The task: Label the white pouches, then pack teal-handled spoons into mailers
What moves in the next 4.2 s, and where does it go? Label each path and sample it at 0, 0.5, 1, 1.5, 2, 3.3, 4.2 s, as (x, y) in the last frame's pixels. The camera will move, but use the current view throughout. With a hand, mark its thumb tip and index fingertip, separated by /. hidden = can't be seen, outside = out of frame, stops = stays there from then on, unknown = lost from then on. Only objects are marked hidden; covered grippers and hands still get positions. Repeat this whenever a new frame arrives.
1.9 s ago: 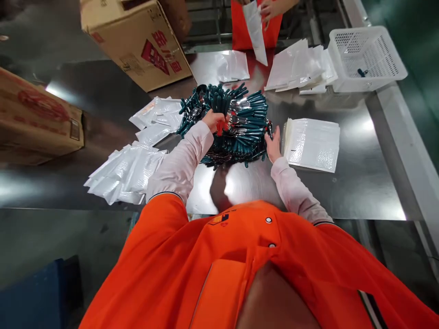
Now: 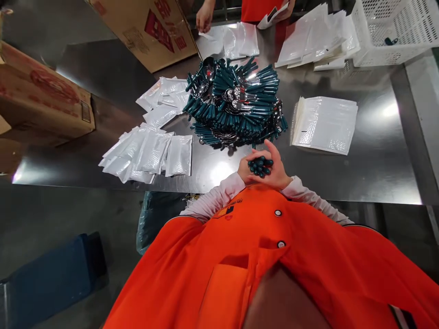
white bubble mailer: (324, 126) (324, 126) (324, 126) (324, 126) (324, 131) (289, 160) (286, 174)
right hand: (247, 179)/(258, 138) (246, 180)/(258, 141) (246, 178)/(249, 156) (287, 130)/(283, 129) (299, 145)/(303, 139) (270, 169)/(268, 167) (266, 168)/(266, 170)

